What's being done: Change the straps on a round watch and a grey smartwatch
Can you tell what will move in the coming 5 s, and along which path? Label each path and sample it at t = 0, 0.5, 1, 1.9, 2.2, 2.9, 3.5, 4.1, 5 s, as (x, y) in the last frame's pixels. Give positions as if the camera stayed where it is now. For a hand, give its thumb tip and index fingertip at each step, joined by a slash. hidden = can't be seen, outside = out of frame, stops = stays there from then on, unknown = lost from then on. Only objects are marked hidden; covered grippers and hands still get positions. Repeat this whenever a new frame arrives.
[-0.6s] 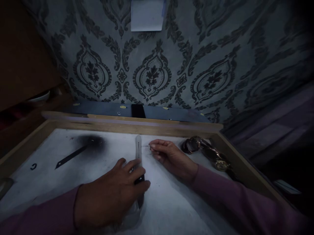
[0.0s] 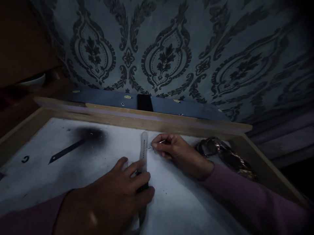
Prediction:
grey buckle-side strap half: (141, 221) (141, 220) (142, 220) (140, 221) (141, 222) (136, 229) (132, 232) outside outside
small metal spring bar tool: (154, 146) (154, 145) (153, 147) (146, 147) (145, 147) (141, 147) (148, 142) (152, 143) (154, 191)
left hand: (142, 206)/(150, 193) (143, 212)/(151, 194) (143, 213)/(151, 194) (143, 205)/(148, 197) (144, 211)/(147, 196) (135, 205)/(149, 199) (134, 202)/(144, 204) unknown
right hand: (150, 145)/(154, 145) (148, 146)/(152, 146) (148, 147)/(151, 148) (140, 146)/(143, 153) (140, 146)/(143, 154) (137, 147)/(142, 155) (141, 139)/(147, 148) (145, 138)/(150, 147) (151, 184)/(148, 192)

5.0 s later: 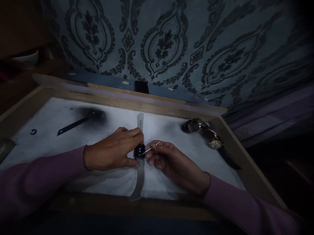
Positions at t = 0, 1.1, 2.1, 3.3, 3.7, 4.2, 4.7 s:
grey smartwatch with black case: (140, 151) (141, 154) (143, 145) stops
grey buckle-side strap half: (139, 181) (144, 189) (143, 177) stops
small metal spring bar tool: (152, 148) (157, 152) (155, 140) (151, 147) (150, 147) (152, 145) (154, 143)
left hand: (139, 164)/(143, 149) (147, 171)/(142, 152) (147, 160)/(146, 144) stops
right hand: (149, 143)/(147, 149) (154, 147)/(152, 156) (148, 137)/(152, 143) (147, 145)/(148, 153) (146, 145)/(149, 152) (150, 142)/(150, 149) (150, 142)/(150, 146)

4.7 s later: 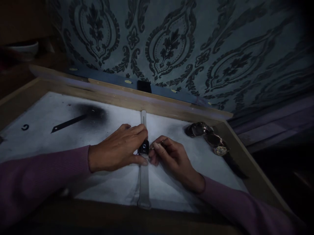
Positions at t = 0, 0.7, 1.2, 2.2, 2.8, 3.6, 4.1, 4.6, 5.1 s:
small metal spring bar tool: (157, 146) (153, 151) (154, 150) (152, 149) (152, 145) (149, 149) (151, 149) (149, 152) (158, 141)
right hand: (153, 144)/(153, 149) (151, 149)/(150, 156) (153, 147)/(151, 155) (151, 146)/(150, 154) (150, 144)/(150, 150) (147, 148)/(147, 156) (150, 146)/(148, 154) (146, 151)/(145, 157) (152, 140)/(152, 146)

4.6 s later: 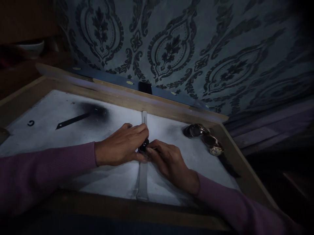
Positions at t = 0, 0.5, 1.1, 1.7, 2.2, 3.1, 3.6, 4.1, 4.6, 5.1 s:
grey smartwatch with black case: (143, 146) (145, 147) (147, 146) (156, 148) (167, 144) (169, 139) (166, 145) (157, 145) (167, 149) (167, 149)
grey buckle-side strap half: (143, 179) (144, 178) (145, 173) (145, 140) (136, 134) (126, 118) stops
small metal spring bar tool: (150, 149) (158, 139) (165, 137) (165, 136) (168, 135) (173, 132) (175, 139) (177, 146) (201, 175) (193, 171)
left hand: (148, 159)/(147, 146) (149, 160)/(147, 146) (148, 158)/(149, 146) (152, 159)/(145, 153) (158, 147)/(158, 152) (130, 122)/(120, 124) (165, 147)/(152, 139) (152, 141)/(145, 139) (165, 189)/(178, 190) (161, 180)/(176, 178)
right hand: (148, 148)/(146, 154) (153, 138)/(153, 144) (159, 130)/(159, 137) (161, 130)/(162, 134) (156, 131)/(163, 143) (158, 130)/(167, 141) (155, 135)/(160, 147) (171, 144)/(173, 143) (195, 164)/(190, 164) (195, 166)/(191, 166)

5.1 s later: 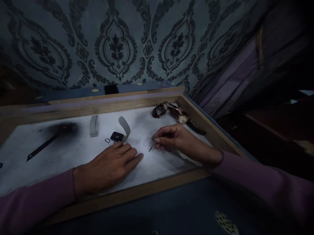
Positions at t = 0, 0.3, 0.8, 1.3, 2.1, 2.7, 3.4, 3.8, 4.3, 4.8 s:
small metal spring bar tool: (154, 146) (153, 150) (149, 152) (147, 153) (147, 154) (144, 153) (128, 152) (123, 149) (132, 132) (142, 125)
left hand: (130, 164)/(145, 157) (129, 161)/(141, 154) (126, 159)/(139, 156) (129, 161)/(139, 156) (127, 163)/(139, 160) (126, 151)/(134, 151) (123, 143)/(126, 148) (116, 137)/(122, 146) (129, 141)/(122, 134) (120, 152)/(125, 155)
right hand: (152, 141)/(153, 142) (158, 149)/(156, 152) (153, 151)/(152, 156) (151, 152)/(150, 157) (150, 153)/(156, 161) (149, 153)/(150, 158) (134, 152)/(137, 158) (125, 150)/(131, 156) (129, 134)/(137, 140) (139, 126)/(144, 131)

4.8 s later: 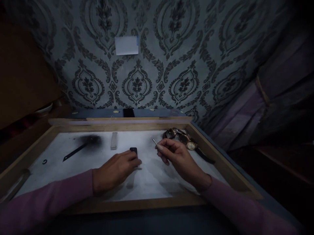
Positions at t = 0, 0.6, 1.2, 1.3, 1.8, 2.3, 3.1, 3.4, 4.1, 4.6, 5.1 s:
small metal spring bar tool: (156, 145) (142, 147) (140, 143) (140, 142) (142, 140) (140, 142) (141, 141) (140, 141) (140, 142) stops
left hand: (136, 165)/(140, 169) (128, 160)/(132, 164) (129, 160)/(132, 163) (129, 160)/(132, 163) (132, 164)/(133, 167) (130, 160)/(135, 165) (134, 164)/(138, 150) (135, 164)/(140, 145) (136, 162)/(137, 149) stops
right hand: (155, 145)/(158, 150) (142, 146)/(145, 151) (140, 142)/(146, 146) (139, 142)/(146, 144) (141, 136)/(146, 140) (140, 137)/(146, 141) (140, 136)/(143, 139) (140, 139)/(141, 140) (137, 140)/(141, 144) stops

